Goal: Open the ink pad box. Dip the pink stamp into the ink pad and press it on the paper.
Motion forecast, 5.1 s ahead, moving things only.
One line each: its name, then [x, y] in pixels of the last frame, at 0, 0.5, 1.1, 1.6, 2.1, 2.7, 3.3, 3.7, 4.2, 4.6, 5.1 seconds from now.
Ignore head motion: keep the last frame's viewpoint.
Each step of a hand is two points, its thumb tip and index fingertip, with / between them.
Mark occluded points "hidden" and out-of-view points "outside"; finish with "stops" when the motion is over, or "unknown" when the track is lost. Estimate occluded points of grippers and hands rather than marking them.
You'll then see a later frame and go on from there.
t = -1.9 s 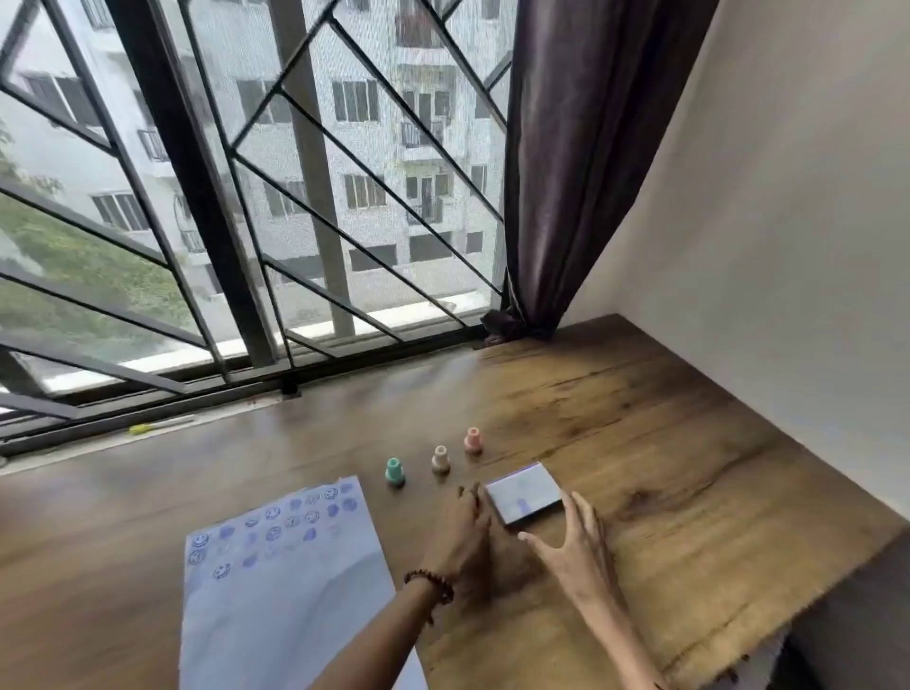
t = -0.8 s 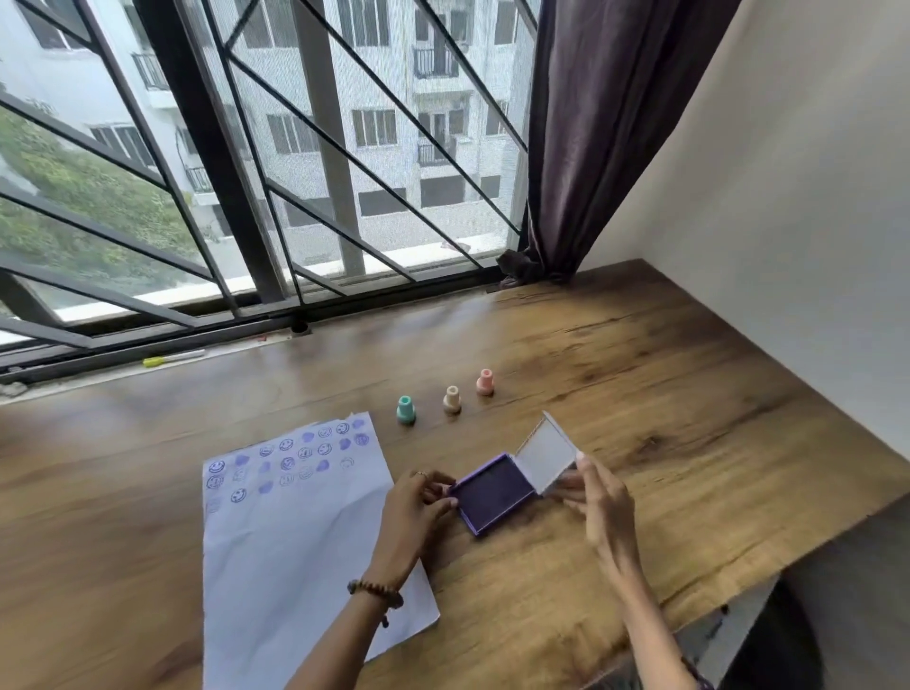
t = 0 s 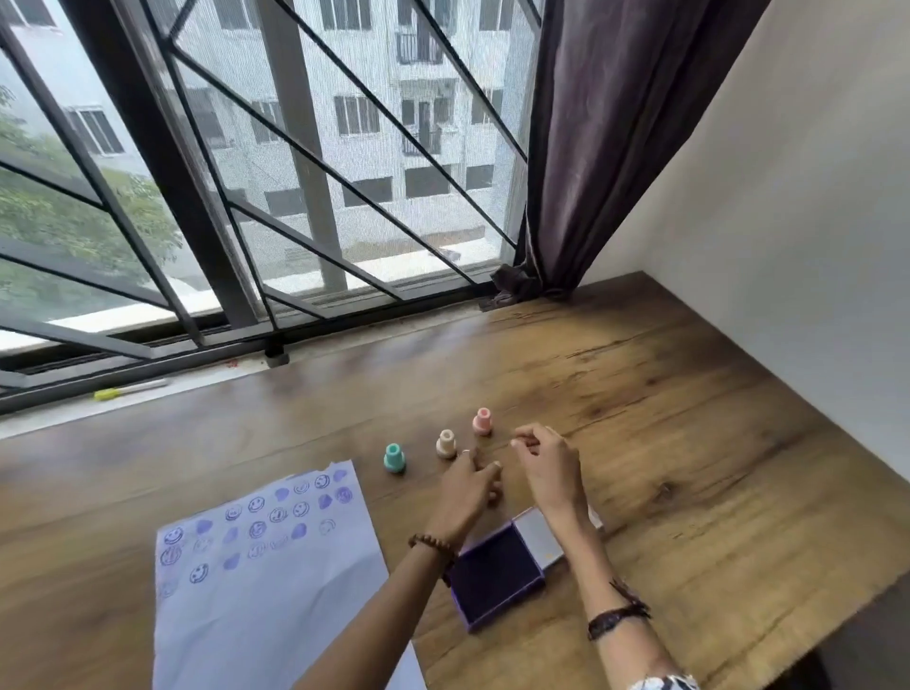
pink stamp: [482, 421] [507, 439] [526, 541] [491, 588] [469, 602] [409, 571] [339, 516] [339, 518] [338, 512] [459, 509] [474, 529]
pink stamp cap with yellow sticker: hidden [494, 443] [434, 542] [431, 552] [431, 552] [431, 552] [431, 552] [431, 552] [431, 552] [431, 552] [440, 533]
left hand: [498, 463]/[500, 450] [494, 444]/[499, 433] [441, 542]/[441, 532] [460, 609]/[442, 538] [471, 618]/[451, 545] [373, 626]/[359, 552] [207, 655]/[203, 554] [210, 648]/[216, 562] [218, 652]/[212, 557] [342, 586]/[348, 543] [454, 536]/[454, 519]
right hand: [516, 443]/[513, 439] [498, 442]/[499, 437] [537, 529]/[525, 527] [484, 584]/[486, 578] [468, 587]/[463, 591] [402, 583]/[402, 577] [340, 515]/[344, 521] [345, 511]/[354, 519] [327, 512]/[332, 513] [462, 508]/[451, 510] [469, 541]/[462, 525]

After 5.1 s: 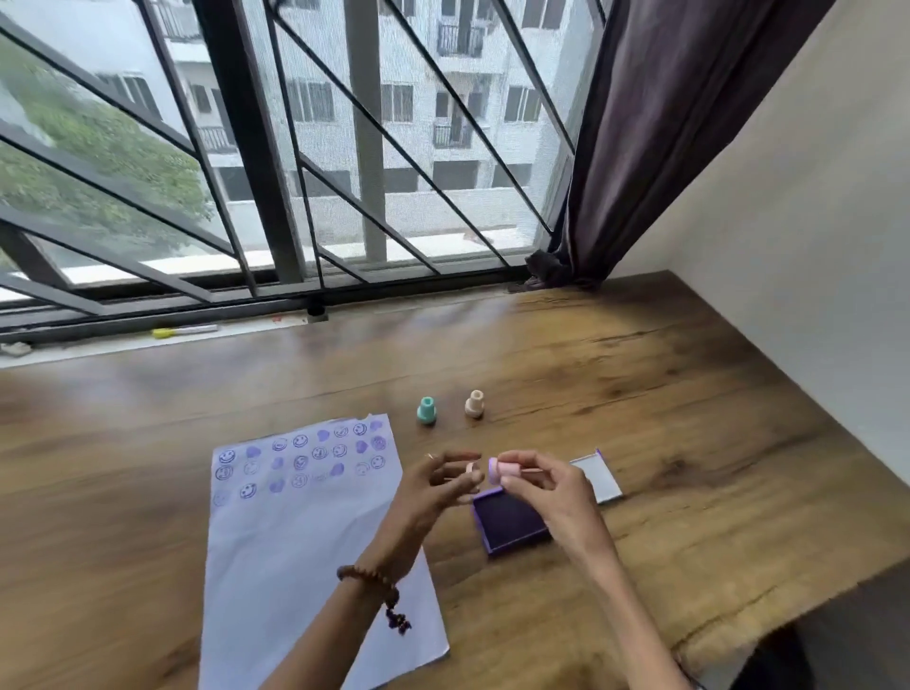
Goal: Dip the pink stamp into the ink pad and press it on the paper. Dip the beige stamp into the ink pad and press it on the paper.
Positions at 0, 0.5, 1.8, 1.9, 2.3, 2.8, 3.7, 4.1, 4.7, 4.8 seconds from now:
pink stamp: [503, 469] [485, 440] [532, 387] stops
beige stamp: [475, 404] [475, 404] [476, 405] [479, 413] [522, 464] [511, 526] [378, 524] [213, 492] [291, 475] [354, 475]
pink stamp cap with yellow sticker: [471, 472] [471, 440] hidden hidden hidden hidden hidden hidden hidden hidden
beige stamp cap with orange sticker: hidden hidden hidden [472, 399] [487, 468] hidden hidden [367, 514] [367, 514] [376, 510]
left hand: [485, 474]/[485, 461] [487, 438]/[479, 445] [470, 418]/[473, 399] [475, 420]/[474, 400] [489, 486]/[492, 466] [496, 547]/[477, 477] [262, 572]/[260, 536] [217, 613]/[222, 553] [219, 603]/[221, 550] [255, 586]/[255, 542]
right hand: [499, 479]/[495, 462] [478, 441]/[473, 433] [473, 406]/[470, 396] [479, 415]/[478, 408] [528, 447]/[520, 461] [509, 522]/[508, 518] [363, 533]/[375, 516] [205, 483]/[206, 478] [275, 474]/[285, 466] [344, 471]/[344, 464]

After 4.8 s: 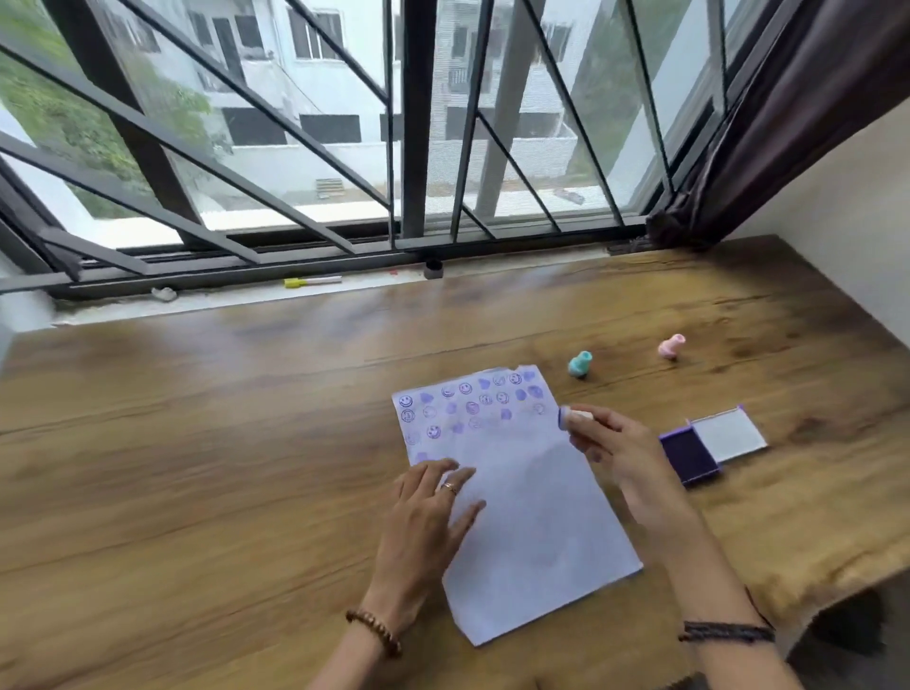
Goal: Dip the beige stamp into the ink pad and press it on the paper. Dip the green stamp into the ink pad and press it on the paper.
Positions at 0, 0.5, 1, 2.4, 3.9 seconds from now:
beige stamp: [573, 418] [698, 443] [674, 427] [633, 354] [633, 354]
green stamp: [580, 364] [580, 364] [580, 364] [580, 364] [733, 414]
beige stamp cap with orange sticker: [617, 449] [656, 436] [694, 424] hidden hidden
left hand: [480, 510]/[471, 474] [632, 448]/[632, 440] [661, 426]/[661, 415] [582, 382]/[578, 367] [671, 485]/[642, 426]
right hand: [567, 415]/[562, 409] [696, 441]/[688, 433] [677, 435]/[686, 415] [610, 383]/[606, 367] [734, 416]/[728, 399]

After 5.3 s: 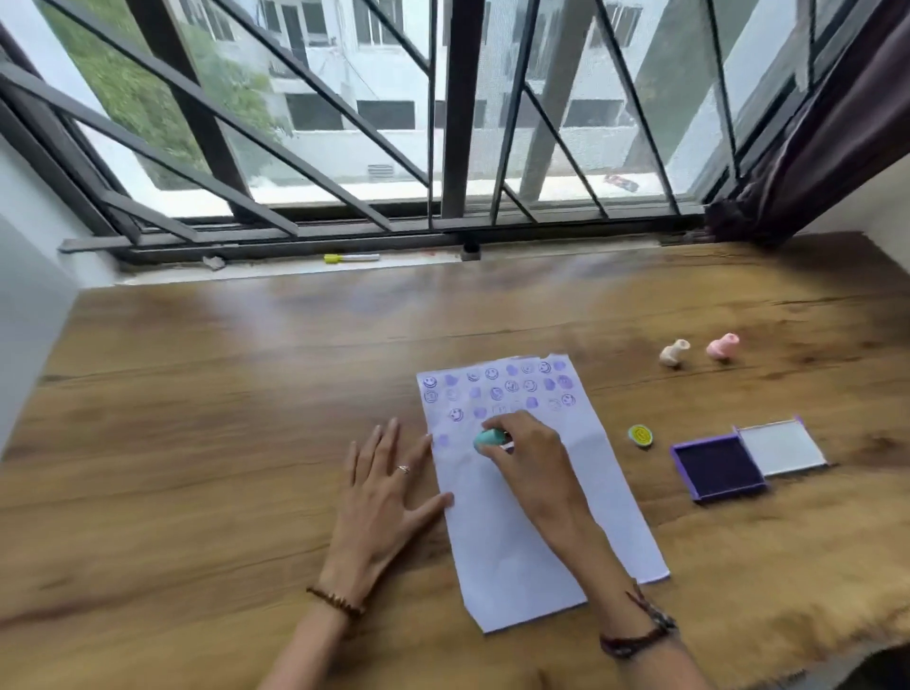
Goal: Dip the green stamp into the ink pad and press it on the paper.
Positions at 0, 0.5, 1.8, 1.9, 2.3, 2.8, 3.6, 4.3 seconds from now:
green stamp: [491, 440] [457, 428] [744, 454] [757, 439] [721, 477] [712, 482] [709, 475] [496, 438]
left hand: [450, 494]/[425, 427] [446, 491]/[428, 435] [713, 499]/[690, 428] [714, 505]/[694, 435] [715, 500]/[695, 436] [721, 500]/[697, 436] [719, 504]/[701, 429] [470, 495]/[436, 447]
right hand: [484, 441]/[483, 421] [455, 430]/[452, 421] [734, 457]/[730, 443] [748, 439]/[740, 422] [714, 472]/[703, 458] [719, 518]/[712, 495] [710, 478]/[692, 457] [492, 439]/[488, 434]

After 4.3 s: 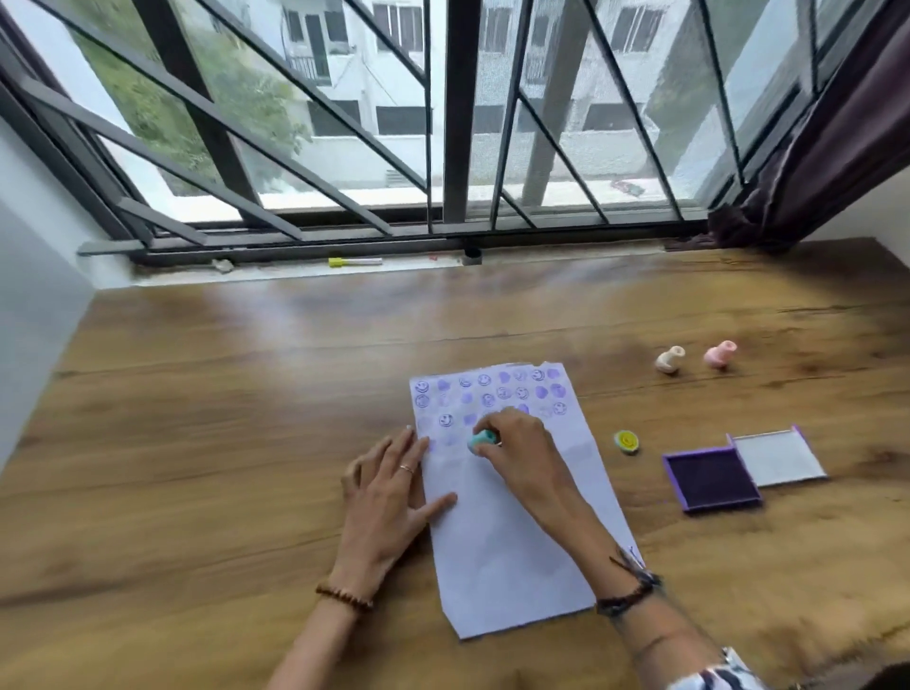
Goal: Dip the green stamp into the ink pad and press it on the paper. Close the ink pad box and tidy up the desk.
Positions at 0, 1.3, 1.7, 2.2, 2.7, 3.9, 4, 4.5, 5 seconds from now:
white ink pad lid: [778, 457] [778, 457] [778, 457] [778, 457] [778, 457] [772, 458] [766, 458] [793, 449] [727, 478]
green stamp: [483, 440] [694, 428] [730, 440] [714, 406] [674, 357] [615, 368] stops
green stamp cap with yellow sticker: [627, 441] [627, 441] [652, 430] [694, 404] [662, 364] hidden hidden hidden hidden
left hand: [455, 494]/[426, 447] [574, 447]/[570, 411] [657, 431]/[658, 424] [698, 402]/[692, 394] [666, 370]/[658, 361] [765, 506]/[727, 418] [765, 505]/[727, 419] [758, 503]/[723, 422] [684, 506]/[660, 436]
right hand: [480, 441]/[476, 435] [685, 433]/[682, 418] [714, 449]/[723, 436] [703, 415]/[715, 392] [682, 361]/[671, 347] [805, 477]/[818, 464] [798, 480]/[823, 464] [826, 469]/[850, 455] [720, 520]/[709, 517]

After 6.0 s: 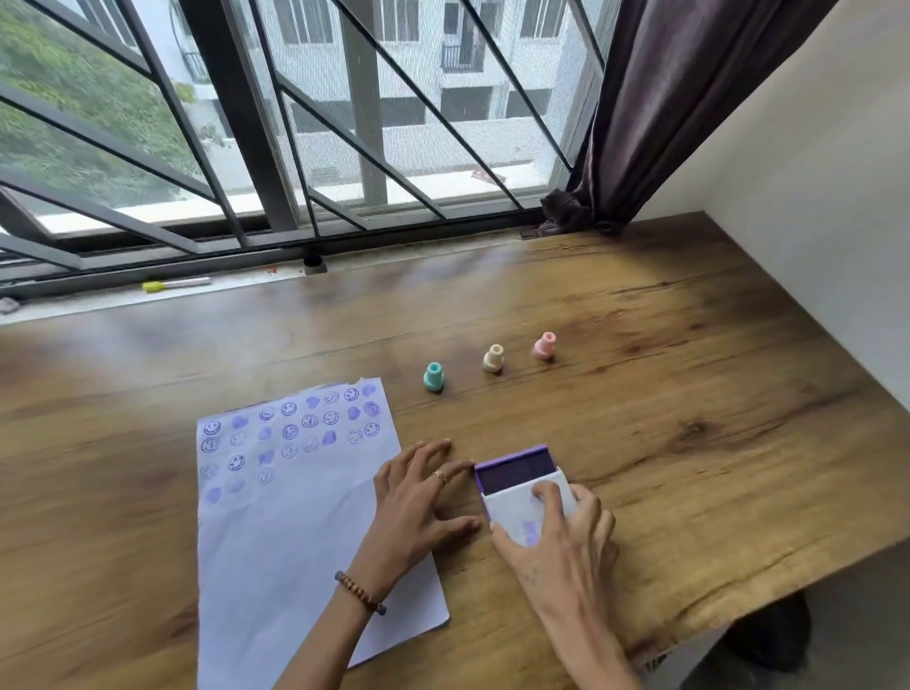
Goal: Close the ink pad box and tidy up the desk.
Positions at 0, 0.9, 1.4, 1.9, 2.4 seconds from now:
purple ink pad: [518, 479] [523, 478] [595, 407] stops
white ink pad lid: [529, 508] [523, 478] [595, 405] stops
left hand: [482, 517]/[476, 455] [494, 535]/[489, 506] [569, 450]/[563, 414] [468, 486]/[468, 449] [334, 583]/[322, 530]
right hand: [492, 540]/[535, 503] [533, 500]/[535, 492] [595, 430]/[606, 416] [474, 478]/[482, 452] [369, 572]/[378, 526]

